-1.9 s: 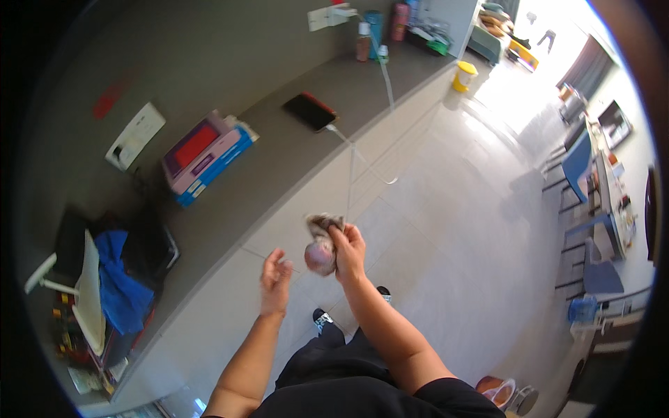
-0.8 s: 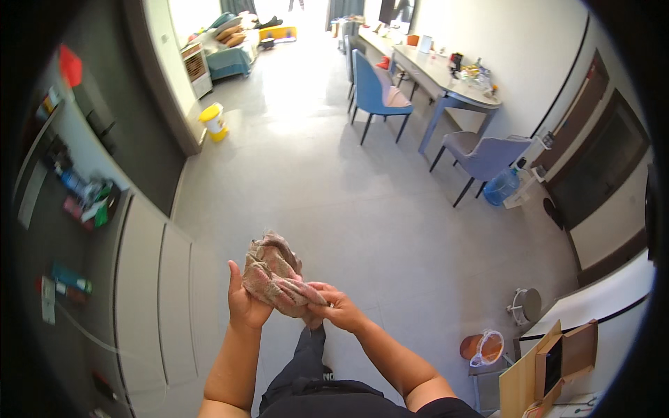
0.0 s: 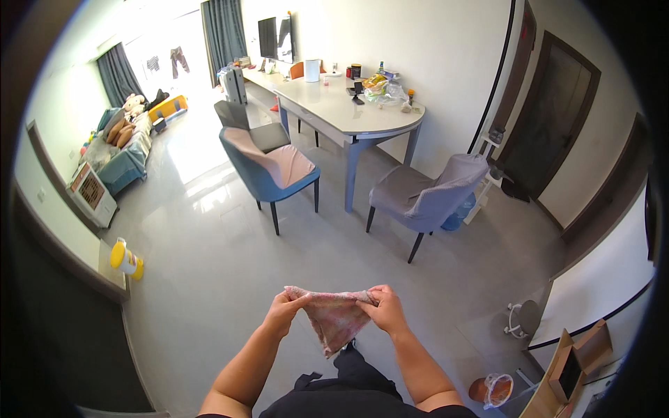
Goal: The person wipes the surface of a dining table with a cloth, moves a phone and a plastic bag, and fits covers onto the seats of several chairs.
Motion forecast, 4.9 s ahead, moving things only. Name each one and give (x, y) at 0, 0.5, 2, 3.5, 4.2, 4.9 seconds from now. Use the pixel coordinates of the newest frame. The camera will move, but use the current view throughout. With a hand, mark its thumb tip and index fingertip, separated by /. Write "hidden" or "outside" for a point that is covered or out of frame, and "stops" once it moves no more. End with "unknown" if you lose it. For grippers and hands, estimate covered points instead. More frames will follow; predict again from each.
pink patterned cloth: (334, 315) (335, 175) (334, 117) (349, 109) (361, 89) (357, 104)
left hand: (309, 296)/(311, 294) (313, 178)/(312, 181) (312, 113)/(310, 112) (327, 110)/(323, 107) (347, 110)/(343, 106) (374, 89)/(371, 84)
right hand: (358, 303)/(363, 298) (363, 175)/(365, 174) (322, 129)/(319, 121) (346, 118)/(343, 114) (364, 96)/(364, 92) (392, 103)/(397, 107)

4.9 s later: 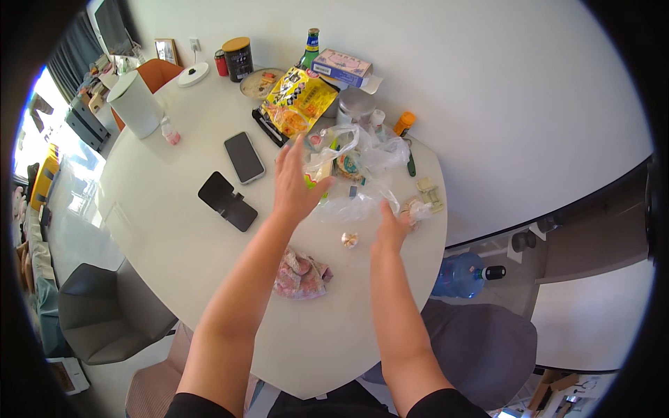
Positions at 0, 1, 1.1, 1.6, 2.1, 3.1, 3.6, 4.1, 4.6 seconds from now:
plastic bag filled with snack packets: (347, 176) (358, 235) (338, 287) outside outside outside (302, 383) (302, 414) (307, 399)
left hand: (322, 176)/(306, 152) (269, 110)/(288, 69) (206, 167)/(228, 96) outside outside/(286, 417) (283, 362)/(308, 371) (222, 328)/(234, 337) (336, 406)/(331, 402) (305, 360)/(300, 358)
right hand: (383, 204)/(393, 206) (435, 224)/(442, 211) (437, 257)/(464, 215) outside outside (303, 394)/(299, 398) (369, 368)/(375, 370) (305, 384)/(297, 367) (315, 370)/(321, 366)

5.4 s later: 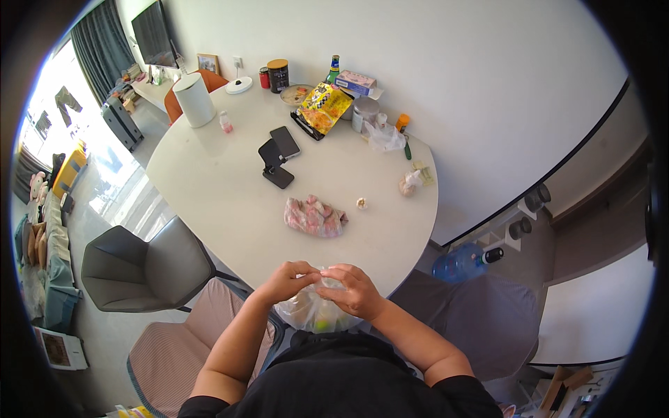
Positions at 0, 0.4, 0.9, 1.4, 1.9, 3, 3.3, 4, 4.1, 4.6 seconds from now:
plastic bag filled with snack packets: (319, 307) (318, 300) (318, 302) (317, 303) (313, 302) (328, 167) (323, 170) (308, 192) (296, 201) (239, 210)
clear plastic bag with teal wrapper: (384, 137) (384, 137) (384, 137) (384, 137) (384, 137) (386, 139) (375, 164) (369, 166) (373, 168) (347, 221)
left hand: (316, 278)/(317, 276) (294, 275)/(289, 260) (326, 306)/(332, 285) (323, 293)/(326, 286) (315, 289)/(318, 280) (321, 144)/(315, 137) (316, 154)/(310, 146) (296, 178)/(288, 170) (280, 186)/(270, 177) (237, 201)/(221, 193)
right hand: (329, 292)/(322, 289) (355, 293)/(351, 289) (339, 309)/(344, 275) (338, 295)/(337, 282) (331, 287)/(335, 281) (385, 154)/(394, 154) (373, 187)/(383, 181) (379, 176)/(385, 167) (385, 177)/(389, 166) (357, 233)/(357, 222)

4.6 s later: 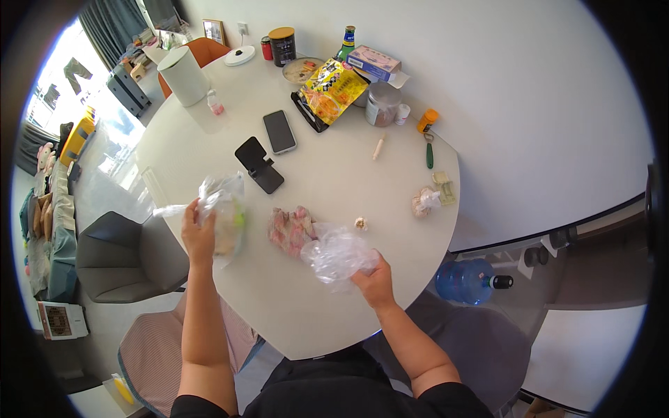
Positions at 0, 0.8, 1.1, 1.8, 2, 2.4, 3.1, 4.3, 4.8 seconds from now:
pink patterned cloth: (292, 230) (292, 230) (292, 230) (292, 230) (292, 230) (292, 230) (292, 230) (288, 236) (319, 232)
clear plastic bag with teal wrapper: (339, 256) (305, 304) (286, 323) (284, 321) (292, 319) (294, 312) (308, 326) (275, 345) (288, 339)
small knotted bag of nuts: (425, 202) (425, 202) (425, 202) (425, 202) (425, 202) (429, 200) (309, 323) (281, 344) (290, 343)
left hand: (213, 214)/(196, 203) (282, 314)/(293, 289) (278, 308)/(294, 297) (265, 299)/(283, 289) (275, 297)/(292, 288) (274, 292)/(293, 280) (281, 293)/(315, 294) (255, 342)/(284, 311) (270, 338)/(291, 302)
right hand: (350, 271)/(352, 255) (341, 298)/(344, 297) (326, 302)/(327, 294) (282, 328)/(275, 313) (315, 297)/(311, 288) (424, 204)/(443, 190) (330, 330)/(315, 313) (300, 253)/(301, 231) (342, 237)/(336, 223)

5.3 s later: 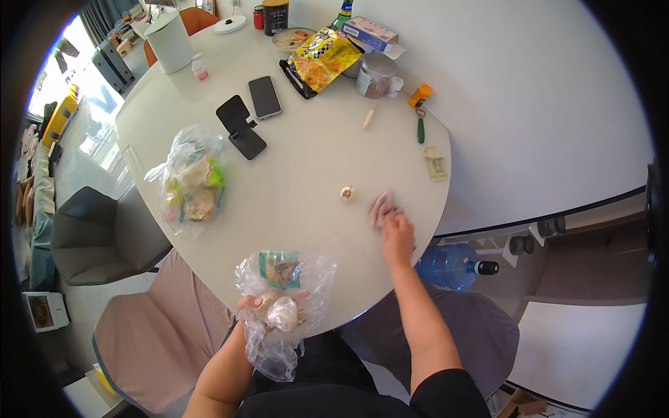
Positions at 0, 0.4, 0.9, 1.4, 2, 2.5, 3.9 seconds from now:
pink patterned cloth: (384, 210) (389, 141) (373, 223) (354, 183) (317, 201) (301, 221) (308, 166)
clear plastic bag with teal wrapper: (280, 305) (275, 302) (263, 313) (251, 332) (252, 327) (269, 304) (251, 334)
small knotted bag of nuts: (280, 312) (275, 308) (262, 320) (249, 339) (251, 334) (261, 321) (407, 185)
left hand: (259, 304)/(288, 268) (252, 300)/(282, 266) (242, 310)/(272, 274) (225, 328)/(258, 296) (228, 326)/(259, 291) (239, 306)/(275, 283) (227, 325)/(258, 300)
right hand: (388, 229)/(387, 215) (399, 162)/(397, 140) (376, 247)/(370, 226) (362, 196)/(355, 179) (328, 220)/(320, 203) (272, 330)/(260, 310) (320, 174)/(320, 158)

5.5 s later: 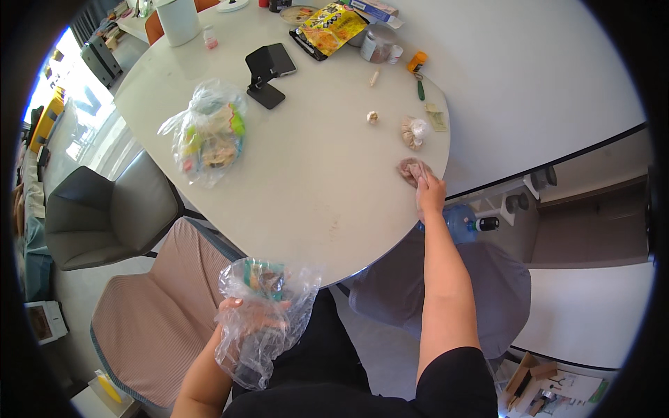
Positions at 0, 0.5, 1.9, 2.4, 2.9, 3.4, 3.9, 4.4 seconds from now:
pink patterned cloth: (413, 172) (349, 194) (317, 226) (318, 284) (311, 169) (316, 279) (371, 188) (372, 211)
clear plastic bag with teal wrapper: (263, 315) (269, 322) (339, 317) (337, 323) (335, 317) (330, 324) (336, 330) (331, 345)
left hand: (242, 300)/(276, 279) (243, 307)/(277, 285) (316, 297)/(339, 284) (314, 291)/(326, 269) (315, 301)/(332, 285) (311, 296)/(329, 285) (319, 308)/(338, 302) (313, 324)/(337, 316)
right hand: (417, 176)/(420, 167) (357, 204)/(363, 193) (320, 241)/(320, 232) (334, 289)/(333, 282) (317, 181)/(314, 167) (328, 285)/(316, 287) (374, 195)/(369, 191) (375, 190)/(375, 180)

